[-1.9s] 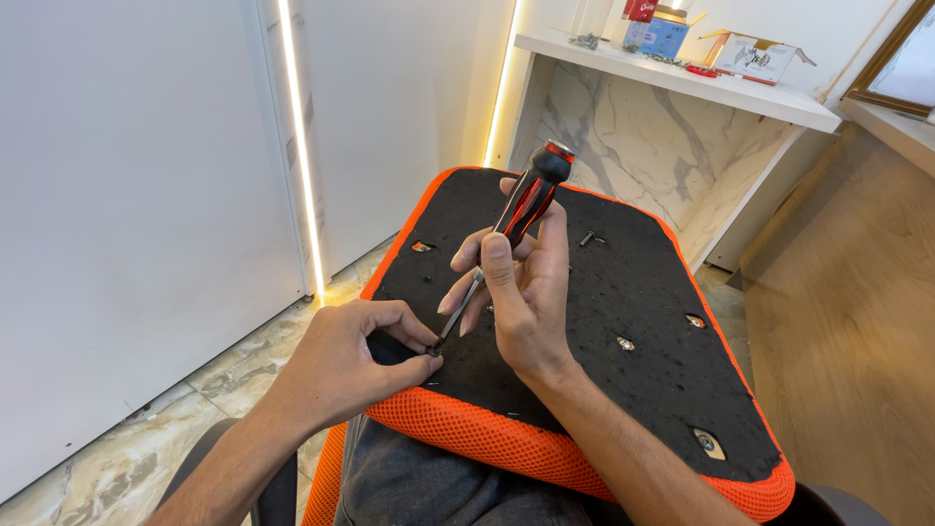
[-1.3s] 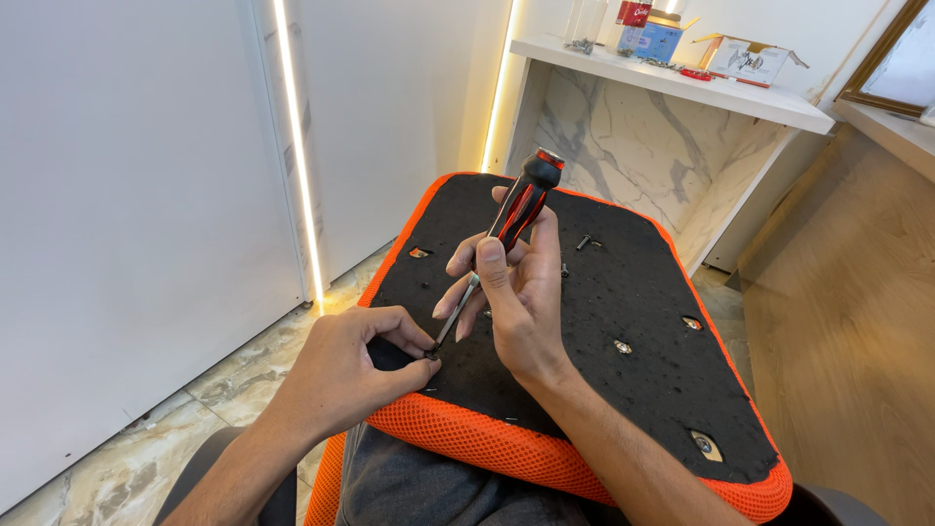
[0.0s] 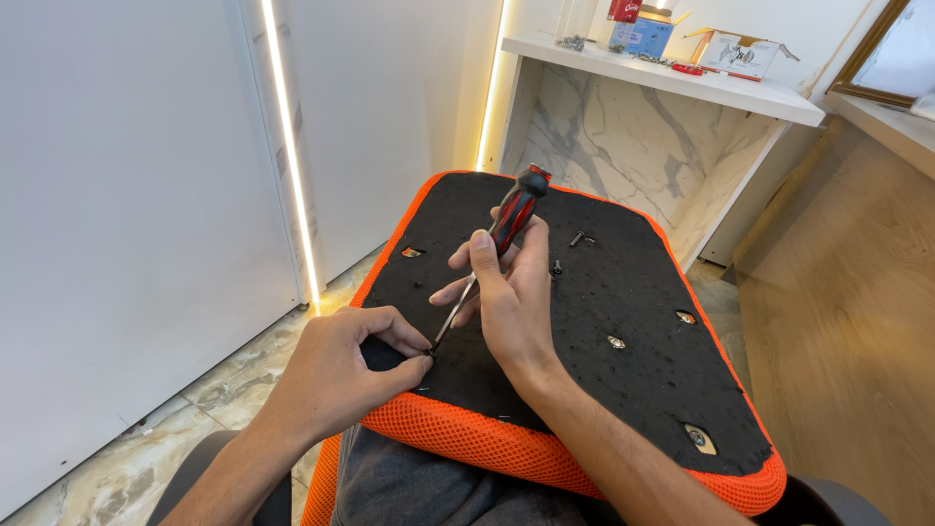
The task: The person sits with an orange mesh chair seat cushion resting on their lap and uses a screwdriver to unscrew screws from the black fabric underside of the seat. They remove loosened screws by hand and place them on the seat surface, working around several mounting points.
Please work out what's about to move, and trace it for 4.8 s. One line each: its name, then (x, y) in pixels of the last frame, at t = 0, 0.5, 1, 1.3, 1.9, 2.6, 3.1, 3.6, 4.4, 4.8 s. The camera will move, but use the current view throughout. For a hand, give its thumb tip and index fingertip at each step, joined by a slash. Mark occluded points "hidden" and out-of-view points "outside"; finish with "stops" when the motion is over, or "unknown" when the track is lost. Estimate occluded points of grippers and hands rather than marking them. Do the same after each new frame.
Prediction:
red and black screwdriver: (495, 245) (495, 243) (517, 233) (510, 235) (511, 232) (498, 236) (484, 230) (472, 224) (458, 227) (454, 226)
small dark screw: (430, 354) (423, 352) (416, 350) (418, 351) (417, 355) (419, 356) (434, 348) (430, 345) (418, 339) (412, 342)
left hand: (418, 366)/(423, 350) (432, 369)/(411, 357) (418, 361)/(420, 343) (417, 362)/(422, 343) (421, 366)/(427, 347) (427, 370)/(419, 347) (442, 362)/(428, 343) (437, 362)/(431, 343) (429, 353)/(423, 338) (423, 352)/(428, 343)
right hand: (485, 231)/(494, 214) (480, 229)/(490, 209) (514, 214)/(515, 200) (505, 216)/(505, 198) (500, 222)/(504, 197) (485, 235)/(491, 197) (492, 232)/(460, 205) (447, 234)/(526, 129) (439, 235)/(480, 117) (435, 231)/(472, 114)

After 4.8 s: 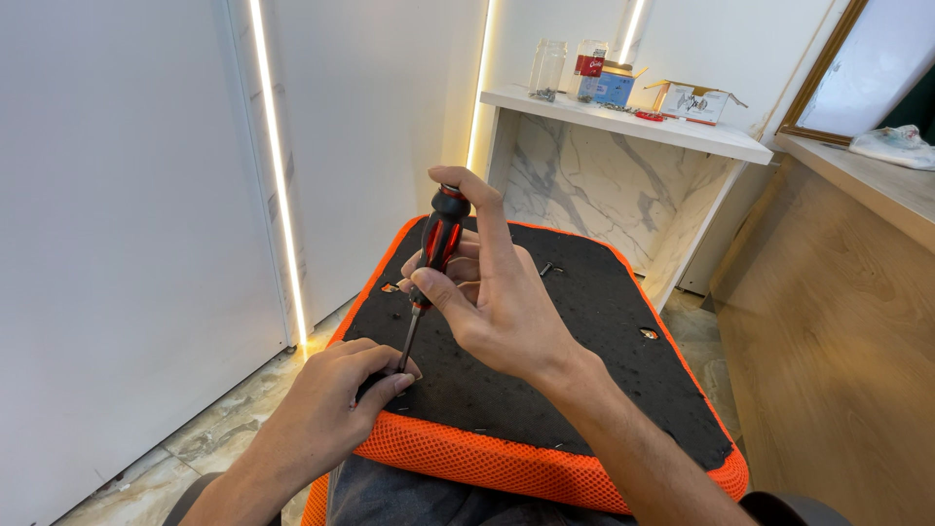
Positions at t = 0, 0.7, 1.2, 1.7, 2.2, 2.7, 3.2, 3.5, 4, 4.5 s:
red and black screwdriver: (431, 263) (443, 265) (419, 268) (417, 272) (427, 270) (428, 267) (427, 271) (439, 272) (449, 270) (438, 262)
left hand: (409, 380)/(414, 372) (424, 391)/(417, 377) (420, 390)/(411, 387) (409, 400)/(404, 366) (415, 397)/(425, 380) (418, 397)/(428, 379) (420, 400)/(428, 381) (422, 400)/(428, 383) (428, 440)/(429, 382) (430, 454)/(433, 378)
right hand: (414, 268)/(442, 168) (419, 267)/(457, 171) (394, 284)/(424, 174) (392, 273)/(416, 168) (403, 266)/(432, 170) (403, 273)/(431, 160) (411, 272)/(432, 166) (417, 278)/(452, 180) (422, 264)/(462, 173) (411, 253)/(445, 169)

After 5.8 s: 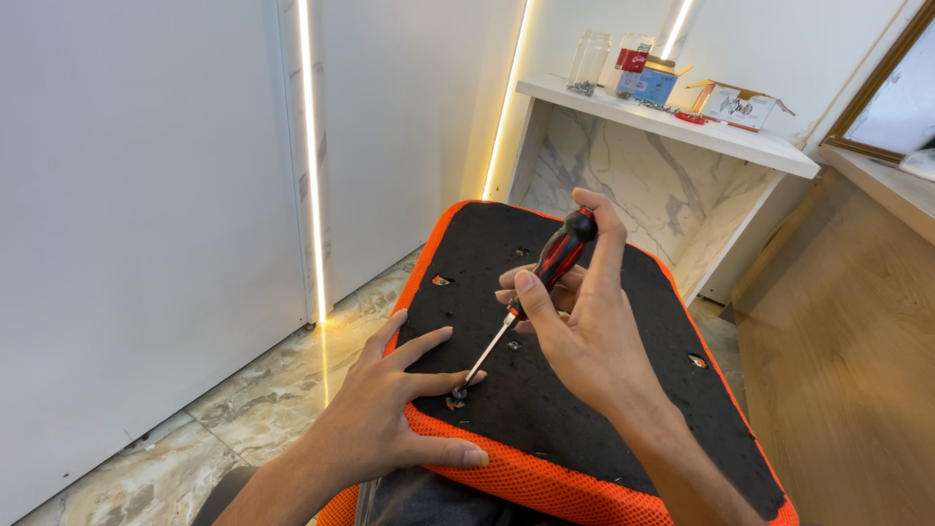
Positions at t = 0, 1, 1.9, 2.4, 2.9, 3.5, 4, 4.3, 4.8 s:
red and black screwdriver: (538, 286) (533, 288) (514, 278) (514, 275) (513, 281) (519, 280) stops
left hand: (478, 475)/(477, 385) (474, 473)/(475, 386) (476, 474)/(477, 382) (477, 471)/(475, 384) (473, 472)/(474, 385) (485, 452)/(449, 346) (431, 351)/(438, 324) (445, 354)/(445, 317) (450, 353)/(449, 318)
right hand: (527, 275)/(575, 191) (524, 292)/(581, 209) (494, 273)/(541, 182) (501, 271)/(539, 178) (507, 286)/(551, 204) (507, 272)/(546, 188) (509, 277)/(557, 201) (511, 283)/(555, 208) (511, 265)/(551, 194)

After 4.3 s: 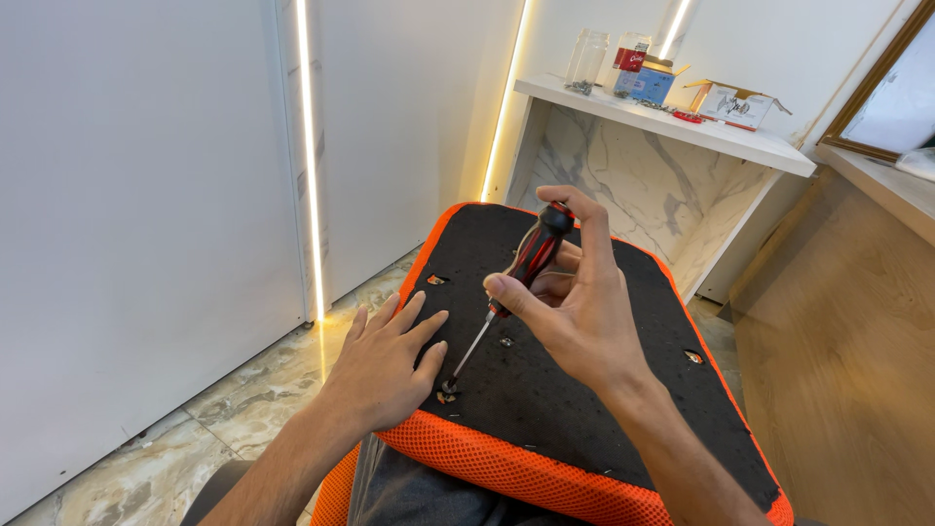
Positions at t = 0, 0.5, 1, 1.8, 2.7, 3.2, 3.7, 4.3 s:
right hand: (503, 278)/(547, 204) (503, 260)/(542, 190) (504, 258)/(529, 180) (506, 263)/(546, 193) (533, 238)/(536, 189) (501, 271)/(529, 201) (513, 245)/(544, 197) (511, 267)/(545, 212)

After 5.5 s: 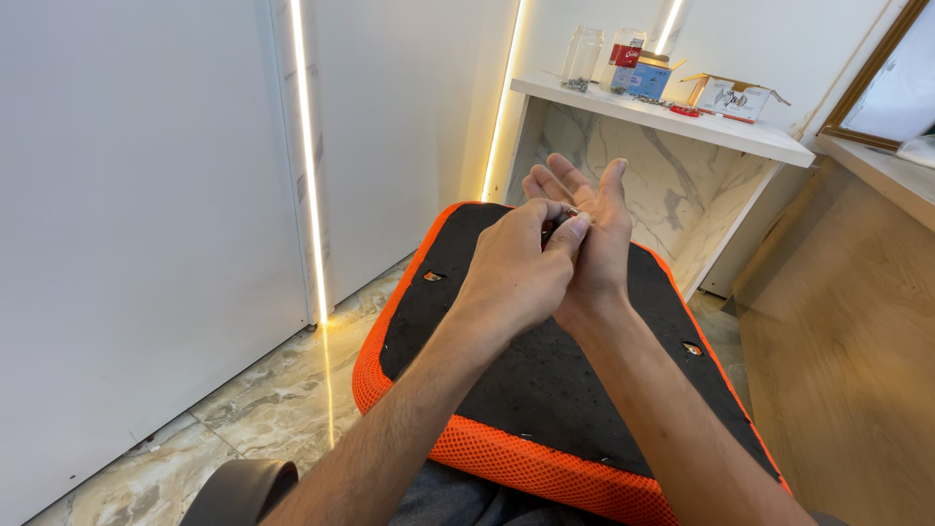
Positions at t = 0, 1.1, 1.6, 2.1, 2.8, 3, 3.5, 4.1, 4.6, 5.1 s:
red and black screwdriver: hidden (497, 268) (504, 269) (511, 277) (515, 280) (506, 278) (504, 285) (518, 287) (532, 285) (539, 287)
small dark screw: hidden (450, 376) (446, 375) (444, 376) (449, 375) (447, 376) (440, 378) (452, 383) (461, 374) (470, 373)
left hand: (580, 218)/(568, 224) (453, 388)/(455, 381) (446, 390)/(455, 371) (453, 385)/(455, 373) (445, 389)/(457, 370) (446, 388)/(458, 368) (446, 388)/(458, 374) (436, 387)/(459, 363) (445, 387)/(459, 363) (436, 388)/(464, 365)
right hand: (630, 161)/(554, 156) (494, 256)/(519, 188) (510, 236)/(527, 173) (505, 254)/(538, 191) (519, 246)/(527, 225) (561, 247)/(516, 238) (551, 250)/(514, 237) (552, 257)/(530, 235) (574, 248)/(547, 236) (584, 244)/(553, 234)

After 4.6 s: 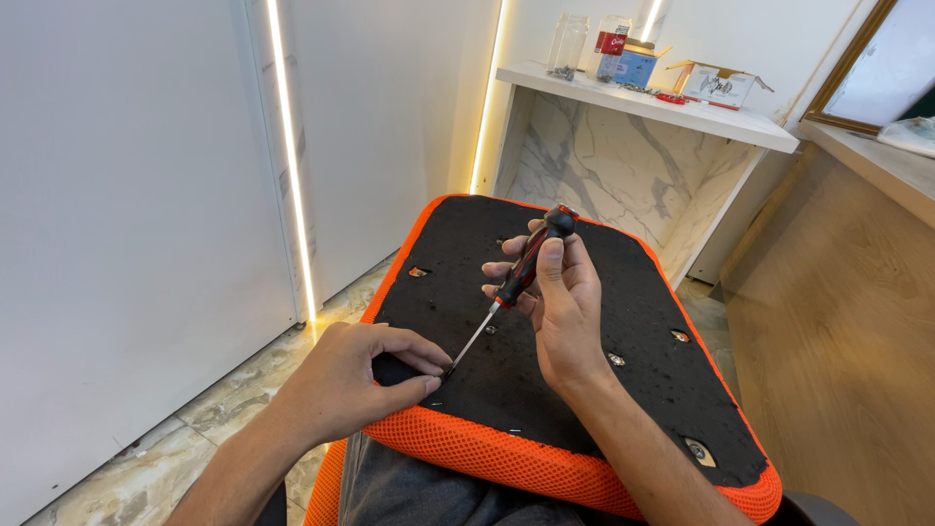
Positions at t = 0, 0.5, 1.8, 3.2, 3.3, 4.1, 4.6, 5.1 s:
red and black screwdriver: (516, 281) (523, 282) (492, 284) (479, 274) (489, 272) (481, 272) (487, 272) (495, 274)
right hand: (556, 241)/(530, 230) (567, 238)/(536, 228) (496, 275)/(540, 198) (469, 270)/(502, 186) (476, 249)/(508, 180) (458, 270)/(495, 181) (463, 260)/(511, 185) (483, 261)/(525, 198)

